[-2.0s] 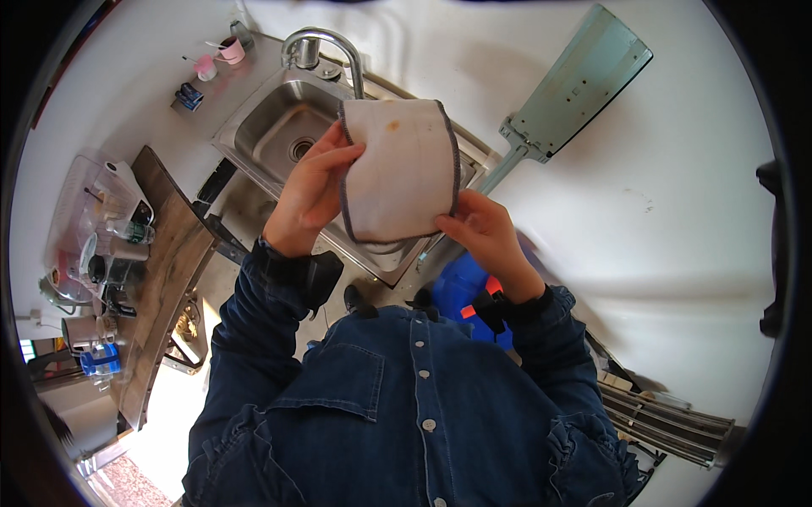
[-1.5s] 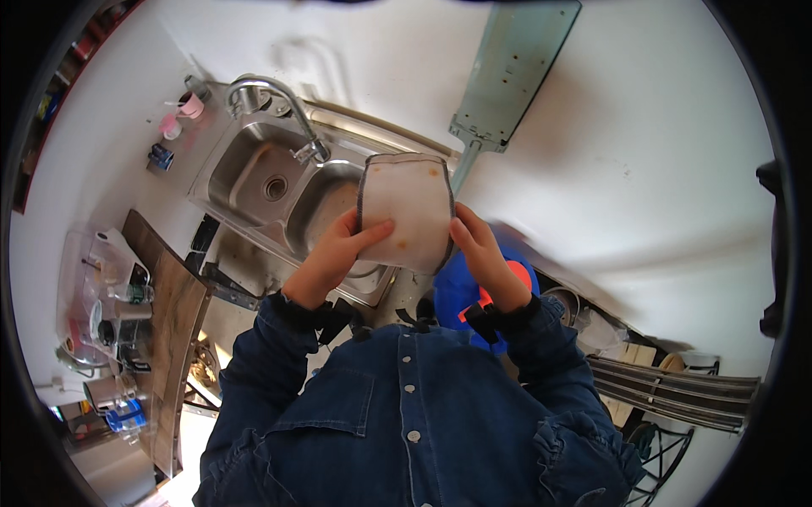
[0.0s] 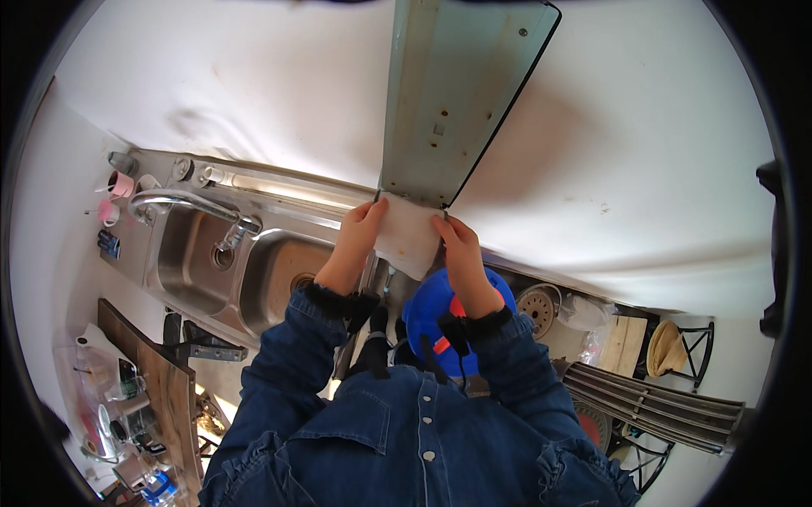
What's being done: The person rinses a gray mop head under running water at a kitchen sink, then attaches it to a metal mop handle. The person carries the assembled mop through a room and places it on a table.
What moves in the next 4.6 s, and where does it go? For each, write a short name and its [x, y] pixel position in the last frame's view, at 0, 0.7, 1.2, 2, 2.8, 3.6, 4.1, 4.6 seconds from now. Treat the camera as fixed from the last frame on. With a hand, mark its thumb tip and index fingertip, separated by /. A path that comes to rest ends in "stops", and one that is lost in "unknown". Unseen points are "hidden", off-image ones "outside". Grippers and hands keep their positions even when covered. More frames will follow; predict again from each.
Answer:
gray mop pad with white backing: [409, 234] [408, 231] [415, 219] [424, 256] [435, 149] [452, 123] [450, 126] [456, 141]
light blue flat mop with metal handle: [431, 158] [431, 158] [431, 158] [431, 158] [431, 158] [412, 198] [413, 206] [407, 226]
left hand: [383, 200]/[392, 207] [388, 204]/[397, 206] [392, 186]/[398, 193] [372, 191]/[379, 189] [398, 101]/[409, 78] [430, 40]/[424, 9] [435, 27]/[428, 3] [432, 15]/outside
right hand: [436, 219]/[427, 224] [436, 221]/[428, 216] [443, 208]/[437, 203] [455, 261]/[444, 237] [496, 139]/[523, 83] [522, 55]/[544, 43] [537, 50]/[556, 46] [569, 46]/[587, 49]

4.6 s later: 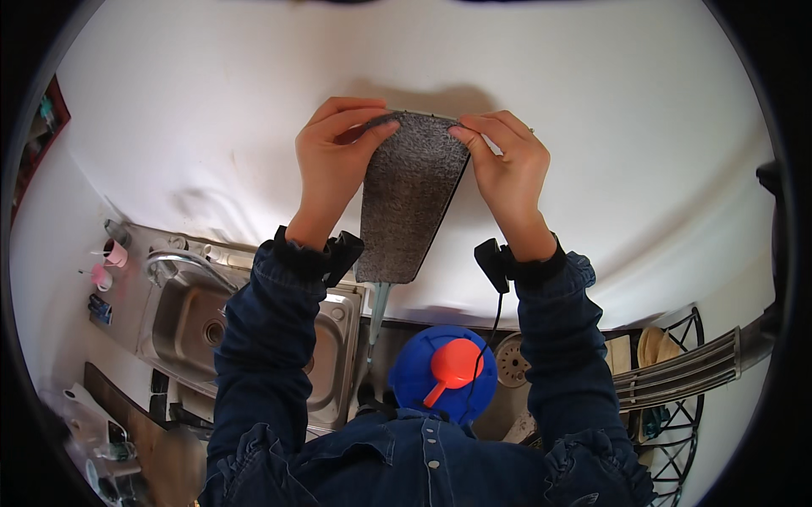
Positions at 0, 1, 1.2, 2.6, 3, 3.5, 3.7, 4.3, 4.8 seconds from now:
gray mop pad with white backing: [409, 193] [403, 196] [399, 196] [366, 217] [370, 223] [370, 226] [369, 219] [365, 206] [367, 212]
light blue flat mop with metal handle: [382, 292] [384, 294] [382, 298] [373, 314] [374, 326] [378, 328] [378, 322] [375, 312] [376, 316]
left hand: [390, 125]/[386, 111] [374, 219]/[371, 201] [372, 222]/[370, 204] [325, 229]/[308, 202] [322, 216]/[312, 193] [290, 173]/[294, 147] [343, 267]/[333, 243] [354, 278]/[347, 267] [357, 284]/[349, 270]
right hand: [459, 128]/[469, 126] [437, 220]/[444, 202] [429, 221]/[436, 203] [407, 227]/[413, 214] [408, 214]/[417, 206] [408, 216]/[414, 206] [410, 210]/[414, 198] [405, 266]/[409, 252] [408, 261]/[412, 253]

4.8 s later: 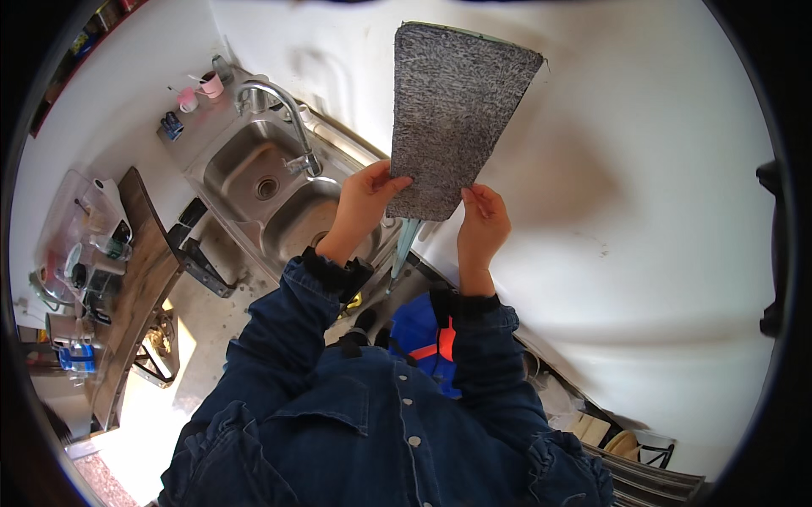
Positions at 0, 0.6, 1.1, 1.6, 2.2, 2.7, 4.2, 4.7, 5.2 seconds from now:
gray mop pad with white backing: [450, 124] [437, 130] [412, 118] [152, 159] [57, 287] [63, 425] outside outside [103, 487]
light blue flat mop with metal handle: [409, 233] [403, 249] [384, 282] [200, 338] [116, 368] [118, 401] [100, 448] [100, 477] [80, 450]
left hand: [406, 181]/[407, 167] [389, 189]/[392, 188] [352, 211]/[358, 196] [175, 308]/[172, 293] [164, 352]/[139, 335] [126, 398]/[126, 397] [161, 497]/[162, 492] [140, 502]/[140, 496] [104, 463]/[105, 459]
right hand: [466, 191]/[473, 186] [434, 222]/[449, 199] [417, 253]/[424, 238] [211, 304]/[213, 280] [103, 343]/[101, 328] [107, 391]/[94, 376] unknown

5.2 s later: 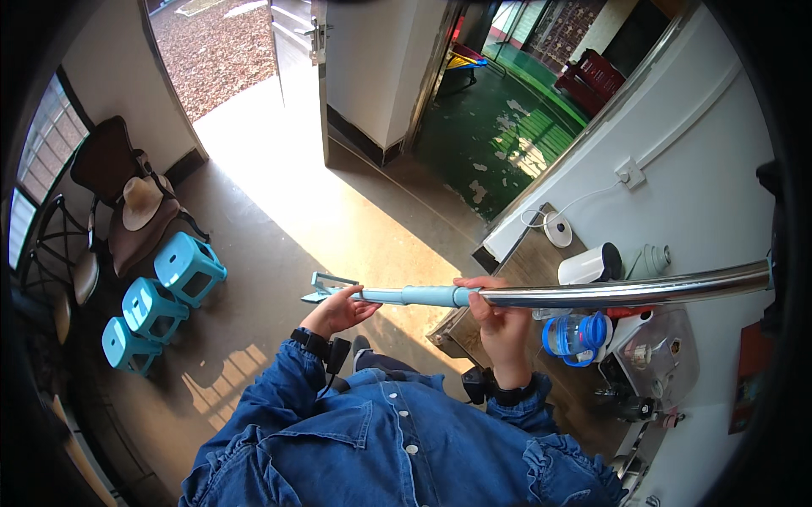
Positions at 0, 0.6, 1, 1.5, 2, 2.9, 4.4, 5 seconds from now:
gray mop pad with white backing: [312, 302] [391, 133] [448, 94] [500, 68] [522, 54] [549, 49] [562, 40] hidden
light blue flat mop with metal handle: [438, 297] [478, 159] [517, 122] [546, 88] [565, 69] [575, 61] [578, 47] [554, 28]
left hand: [359, 286]/[371, 295] [420, 163]/[426, 178] [472, 129]/[476, 140] [513, 91]/[516, 98] [537, 75]/[539, 80] [559, 65]/[560, 68] [567, 51]/[568, 52] [544, 34]/[545, 35]
right hand: [469, 296]/[469, 286] [492, 119]/[494, 120] [528, 83]/[528, 85] [554, 65]/[555, 65] [568, 51]/[569, 53] [581, 50]/[582, 50] [583, 39]/[583, 38] [560, 21]/[559, 21]

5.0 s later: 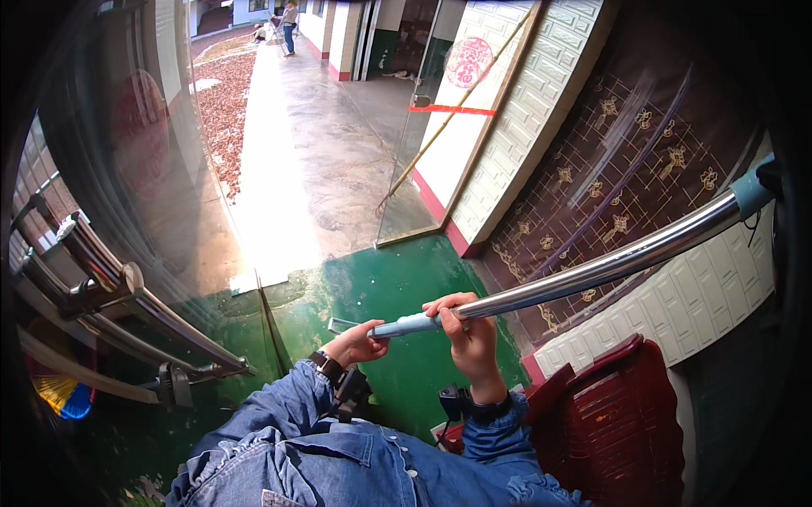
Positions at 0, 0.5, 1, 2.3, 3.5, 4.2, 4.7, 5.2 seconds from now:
gray mop pad with white backing: hidden hidden hidden hidden [464, 77] [514, 85] [532, 91] hidden
light blue flat mop with metal handle: [421, 322] [385, 174] [356, 110] [408, 71] [486, 83] [528, 87] [544, 92] [558, 93]
left hand: [382, 321]/[382, 332] [363, 205]/[367, 211] [345, 136]/[348, 141] [398, 89]/[397, 90] [474, 93]/[473, 95] [513, 95]/[514, 97] [534, 100]/[534, 102] [551, 107]/[553, 107]
right hand: [442, 310]/[440, 311] [387, 129]/[387, 133] [360, 75]/[363, 79] [409, 51]/[409, 52] [487, 69]/[487, 69] [527, 87]/[527, 88] [545, 92]/[545, 93] [562, 93]/[561, 93]

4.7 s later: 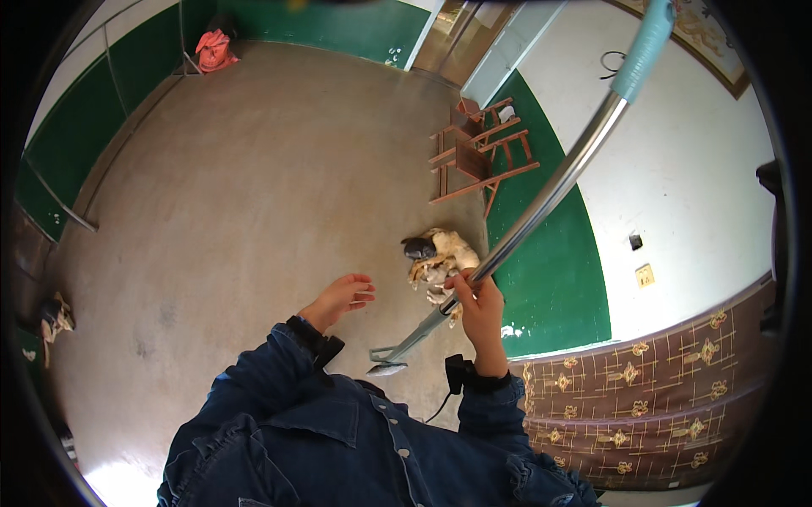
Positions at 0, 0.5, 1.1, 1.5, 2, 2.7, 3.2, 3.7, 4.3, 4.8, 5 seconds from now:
gray mop pad with white backing: [386, 370] hidden hidden hidden hidden [455, 27] hidden hidden [455, 24] [462, 14] [463, 14]
light blue flat mop with metal handle: [457, 299] [436, 101] [431, 45] [447, 44] [450, 28] [465, 22] [458, 24] [457, 19] [450, 9] [460, 4] [461, 3]
brown mesh door curtain: [457, 41] [457, 41] [457, 41] [457, 41] [457, 41] [457, 41] [473, 6] [458, 0] [442, 10] hidden hidden
left hand: [366, 283]/[370, 281] [404, 160]/[404, 146] [416, 68]/[415, 65] [435, 59]/[434, 56] [440, 39]/[439, 39] [459, 32]/[458, 32] [456, 28]/[456, 28] [457, 23]/[455, 23] [453, 15]/[449, 15] [462, 9]/[461, 9] [464, 7]/[464, 7]
right hand: [460, 276]/[459, 277] [457, 90]/[454, 91] [439, 27]/[438, 27] [452, 31]/[453, 29] [453, 18]/[453, 19] [471, 15]/[469, 15] [476, 5]/[475, 3] outside [470, 10]/[468, 12] [460, 16]/[459, 14] [459, 13]/[459, 12]

